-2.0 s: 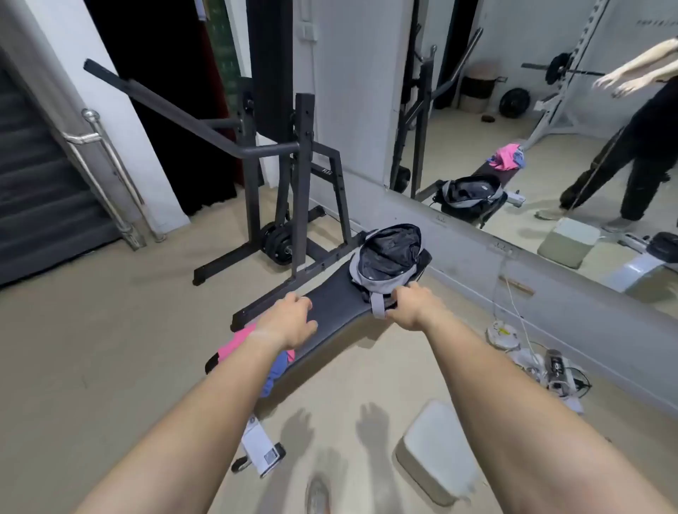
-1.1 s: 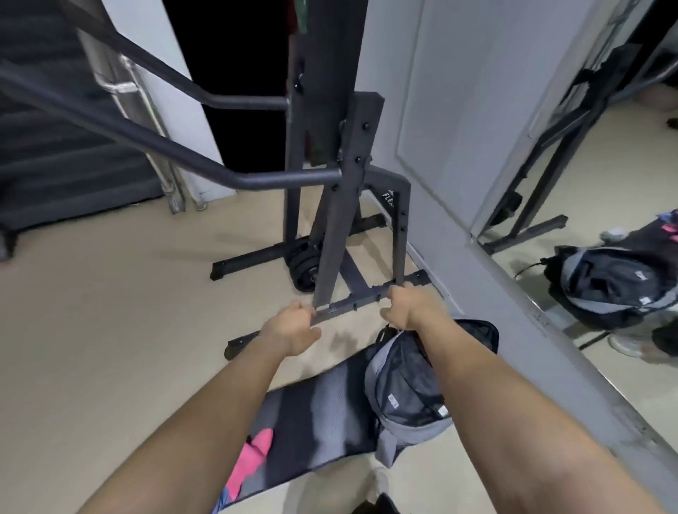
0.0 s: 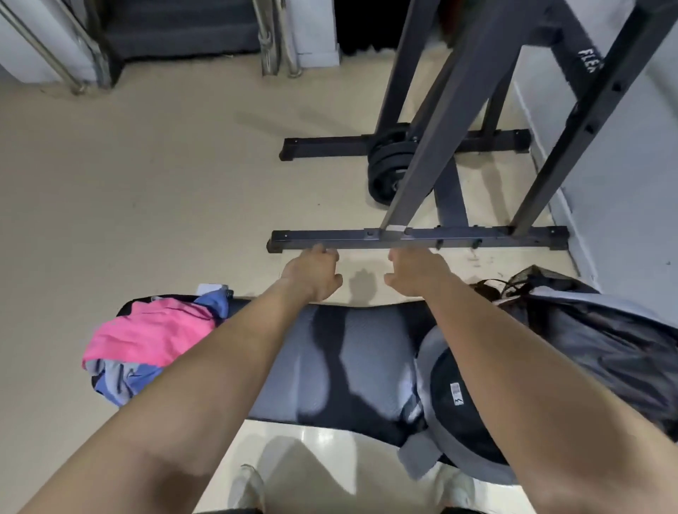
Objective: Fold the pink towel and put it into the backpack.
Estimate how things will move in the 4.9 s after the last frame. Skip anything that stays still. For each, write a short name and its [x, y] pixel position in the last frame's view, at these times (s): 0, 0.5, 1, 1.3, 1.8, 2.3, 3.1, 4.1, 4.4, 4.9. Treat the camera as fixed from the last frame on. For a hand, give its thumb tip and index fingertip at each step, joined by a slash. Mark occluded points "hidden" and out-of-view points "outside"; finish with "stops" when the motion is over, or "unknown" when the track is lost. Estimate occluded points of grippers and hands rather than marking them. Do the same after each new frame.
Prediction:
pink towel: [151, 332] [151, 332] [151, 332] [151, 332] [183, 332] [250, 352] [298, 366] [305, 360] [321, 378] [335, 373]
left hand: [337, 274]/[330, 257] [327, 288]/[325, 274] [283, 374]/[279, 351] [229, 421]/[225, 392] [205, 385]/[209, 371] [214, 374]/[213, 365] [294, 381]/[292, 388] [255, 389]/[262, 382] [319, 404]/[308, 404] [320, 377]/[321, 375]
right hand: [386, 273]/[393, 260] [360, 292]/[367, 282] [313, 365]/[325, 338] [266, 402]/[273, 368] [232, 385]/[234, 374] [277, 361]/[275, 360] [304, 394]/[308, 394] [337, 370]/[338, 377] [324, 395]/[325, 398] [368, 391]/[355, 391]

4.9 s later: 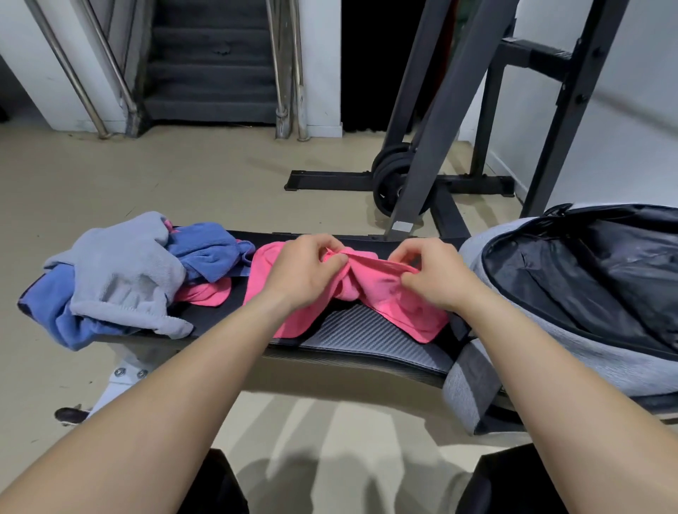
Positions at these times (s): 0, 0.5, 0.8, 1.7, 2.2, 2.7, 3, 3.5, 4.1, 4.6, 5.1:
pink towel: [355, 284] [340, 282] [325, 284] [332, 299] [342, 301] [355, 280] [358, 280] [362, 271] [356, 262] [353, 262] [339, 191]
left hand: [343, 255]/[344, 255] [306, 255]/[297, 259] [300, 253]/[295, 251] [336, 276]/[335, 274] [354, 284]/[343, 280] [337, 314]/[339, 317] [328, 253]/[328, 248] [301, 238]/[302, 229] [252, 263]/[252, 261] [249, 247]/[241, 263] [172, 38]/[189, 74]
right hand: [405, 279]/[389, 271] [399, 252]/[403, 264] [360, 264]/[366, 276] [344, 283]/[339, 282] [343, 282]/[350, 288] [382, 219]/[378, 224] [383, 204]/[377, 214] [430, 188]/[423, 195] [435, 175]/[428, 182] [441, 182]/[439, 193] [512, 48]/[496, 74]

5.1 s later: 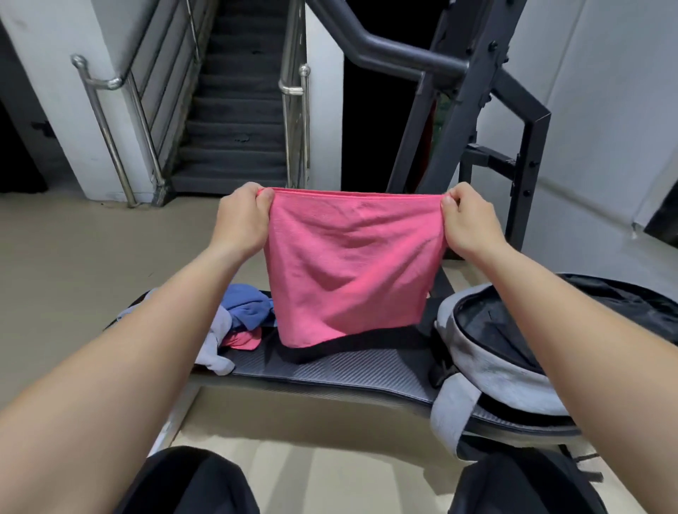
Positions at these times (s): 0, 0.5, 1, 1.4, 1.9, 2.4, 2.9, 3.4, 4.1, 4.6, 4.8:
pink towel: [353, 265] [344, 299] [345, 326] [348, 332] [343, 336] [342, 340] [342, 343] [342, 347] [340, 350] stops
left hand: [265, 185]/[268, 199] [261, 217]/[259, 230] [280, 251]/[274, 264] [298, 262]/[296, 271] [292, 290]/[289, 310] [284, 336]/[283, 335] [286, 347]/[286, 342] [314, 332]/[309, 327] [304, 342]/[300, 325] [292, 348]/[295, 337] [281, 342]/[291, 335]
right hand: [450, 193]/[444, 203] [438, 220]/[433, 228] [417, 263]/[423, 272] [410, 269]/[405, 276] [410, 291]/[403, 314] [394, 355]/[396, 344] [392, 351]/[391, 351] [361, 351]/[368, 323] [360, 349]/[366, 321] [349, 363]/[346, 333] [348, 363]/[344, 332]

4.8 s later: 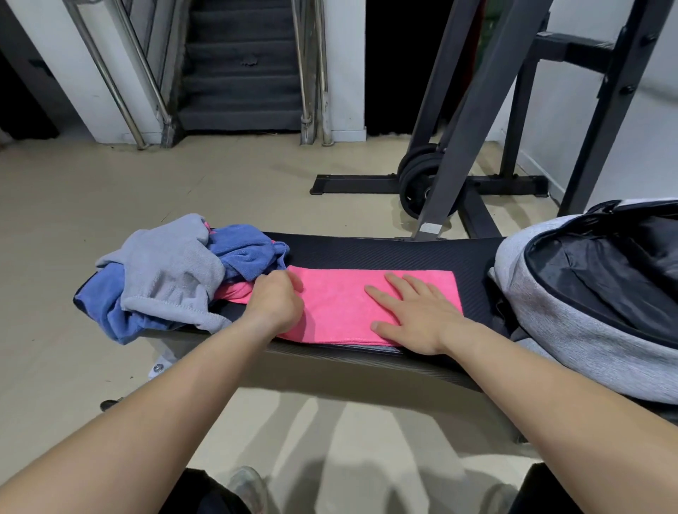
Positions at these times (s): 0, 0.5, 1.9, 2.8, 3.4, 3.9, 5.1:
pink towel: [358, 306] [349, 290] [378, 296] [362, 319] [377, 323] [371, 308] [366, 320]
left hand: [287, 296]/[300, 287] [297, 259]/[311, 245] [359, 267]/[360, 253] [339, 288]/[323, 291] [362, 293]/[351, 282] [340, 283]/[340, 270] [356, 316]/[333, 320]
right hand: [373, 323]/[368, 283] [352, 316]/[350, 277] [407, 255]/[401, 239] [388, 299]/[406, 296] [387, 292]/[386, 282] [400, 284]/[396, 269] [371, 309]/[394, 318]

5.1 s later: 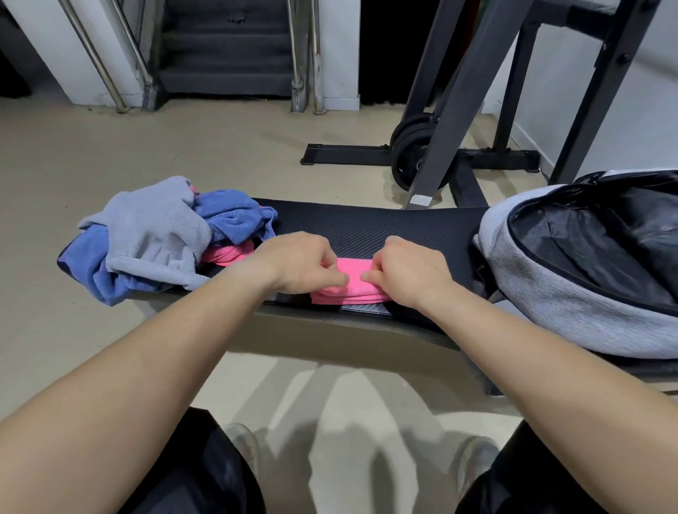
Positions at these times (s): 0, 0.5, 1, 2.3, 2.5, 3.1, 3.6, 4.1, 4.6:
pink towel: [352, 282] [360, 286] [356, 288] [542, 199] [601, 210] [560, 269] [530, 226] [532, 219] [547, 219]
left hand: [342, 278]/[319, 282] [357, 250]/[350, 252] [353, 253]/[348, 242] [527, 191]/[517, 170] [586, 203]/[588, 174] [551, 200]/[559, 196] [510, 183]/[536, 181] [509, 189]/[525, 187] [544, 214]/[543, 217]
right hand: [357, 271]/[379, 281] [370, 251]/[372, 245] [367, 260]/[372, 243] [565, 193]/[597, 168] [622, 210]/[642, 203] [594, 263]/[585, 231] [550, 220]/[556, 198] [565, 205]/[575, 194] [558, 224]/[566, 204]

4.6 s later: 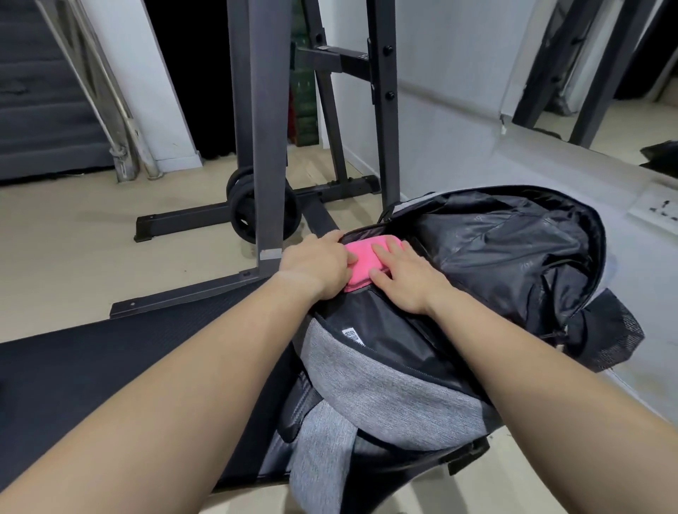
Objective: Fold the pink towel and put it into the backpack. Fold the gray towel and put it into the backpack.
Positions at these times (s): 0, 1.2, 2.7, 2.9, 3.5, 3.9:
gray towel: hidden outside outside [42, 450] [21, 477] [67, 439]
left hand: [351, 265]/[355, 266] outside outside [42, 411]/[58, 362] [67, 398]/[57, 400] [71, 425]/[73, 411]
right hand: [372, 268]/[376, 242] outside [23, 327]/[30, 319] [140, 360]/[152, 378] [69, 426]/[87, 409] [167, 341]/[155, 350]

